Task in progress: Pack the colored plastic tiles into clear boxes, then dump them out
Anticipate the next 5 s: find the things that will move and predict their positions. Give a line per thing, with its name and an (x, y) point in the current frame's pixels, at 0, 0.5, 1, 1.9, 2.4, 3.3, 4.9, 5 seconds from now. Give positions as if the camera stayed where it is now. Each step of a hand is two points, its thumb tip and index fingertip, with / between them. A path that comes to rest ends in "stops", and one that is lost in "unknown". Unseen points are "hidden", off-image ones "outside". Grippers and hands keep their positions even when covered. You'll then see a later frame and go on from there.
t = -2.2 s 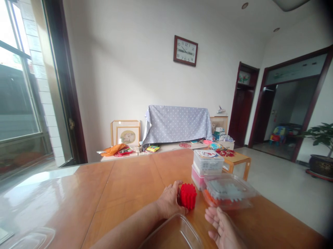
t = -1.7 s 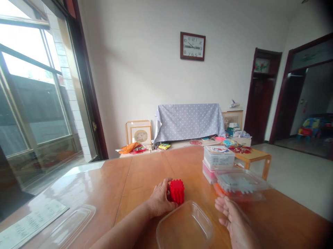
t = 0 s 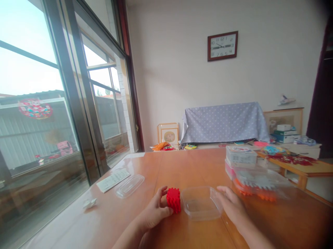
red toothed plastic tile: hidden hidden hidden hidden hidden (172, 192) hidden (188, 203)
left hand: (173, 210)/(169, 188) (168, 197)/(166, 191) unknown
right hand: (217, 191)/(218, 190) (217, 193)/(218, 189) (220, 192)/(219, 192) (213, 178)/(211, 180) (208, 179)/(207, 177) (175, 199)/(172, 186) unknown

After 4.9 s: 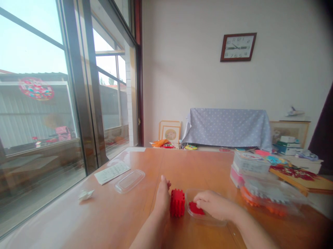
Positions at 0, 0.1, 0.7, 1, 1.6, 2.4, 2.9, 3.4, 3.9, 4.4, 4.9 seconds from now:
red toothed plastic tile: (178, 195) (178, 195) (178, 195) (188, 192) (196, 207) (194, 205) (195, 208) (196, 207) (199, 207) stops

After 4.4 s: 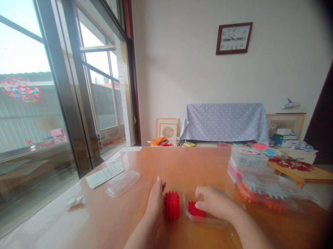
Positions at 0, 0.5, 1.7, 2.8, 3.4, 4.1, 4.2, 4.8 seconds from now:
red toothed plastic tile: (172, 198) (172, 198) (172, 198) (172, 198) (172, 194) (196, 207) (196, 208) (198, 211)
left hand: (159, 179)/(165, 182) (159, 179)/(165, 182) (159, 178)/(166, 183) (174, 206)/(176, 188) (174, 205)/(181, 192) (198, 216)/(201, 204) (198, 213)/(202, 204) (196, 204)/(202, 205)
right hand: (200, 206)/(200, 201) (201, 199)/(205, 205) (208, 186)/(207, 176) (218, 170)/(215, 174) (218, 171)/(214, 174) (219, 170)/(216, 173) (219, 170)/(216, 174) (217, 171)/(215, 176)

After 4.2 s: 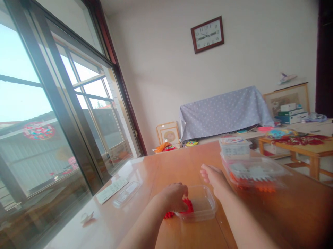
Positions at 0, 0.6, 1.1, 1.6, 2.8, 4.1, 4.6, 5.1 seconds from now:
red toothed plastic tile: hidden hidden hidden (166, 200) (166, 200) (166, 200) (165, 200) (183, 190)
left hand: (186, 208)/(190, 199) (183, 200)/(190, 201) (170, 183)/(173, 183) (156, 186)/(158, 185) (155, 186)/(158, 187) (158, 195)/(161, 191) (159, 210)/(163, 194) (180, 198)/(183, 190)
right hand: (202, 165)/(202, 169) (201, 166)/(202, 172) (193, 194)/(193, 198) (195, 204)/(197, 211) (190, 194)/(190, 197) (196, 173)/(199, 180) (198, 171)/(200, 178) (200, 168)/(201, 175)

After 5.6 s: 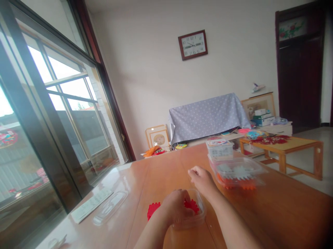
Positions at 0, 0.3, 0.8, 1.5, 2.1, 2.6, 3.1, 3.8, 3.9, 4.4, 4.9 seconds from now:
red toothed plastic tile: (154, 207) (154, 207) (154, 209) (154, 210) (190, 204) (192, 208) (193, 208) (193, 208) (193, 208) (193, 208) hidden
red toothed plastic tile: hidden hidden hidden hidden (154, 209) (154, 209) (154, 209) (155, 212) (155, 212) (184, 201) (192, 205)
left hand: (191, 214)/(190, 204) (187, 210)/(190, 207) (170, 198)/(175, 196) (150, 221)/(154, 203) (192, 214)/(191, 204) (189, 212)/(191, 204) (189, 214)/(194, 214) (150, 225)/(155, 206) (150, 224)/(154, 206) (185, 211)/(185, 199) (191, 212)/(191, 202)

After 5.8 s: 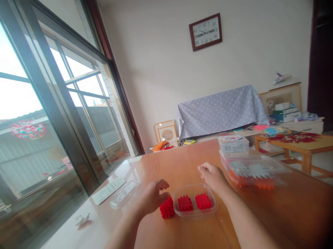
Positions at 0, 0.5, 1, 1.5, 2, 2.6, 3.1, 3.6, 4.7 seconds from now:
red toothed plastic tile: (166, 203) (164, 200) (196, 195) (203, 198) stops
red toothed plastic tile: hidden hidden hidden (166, 201) (166, 202) (166, 203) (173, 192) (183, 198) (184, 202)
left hand: (166, 195)/(169, 190) (162, 210)/(166, 195) (197, 204)/(197, 194) (204, 205)/(202, 194) (187, 194)/(191, 192) (164, 215)/(168, 197) (172, 200)/(174, 189) (183, 207)/(185, 197) (162, 214)/(165, 197)

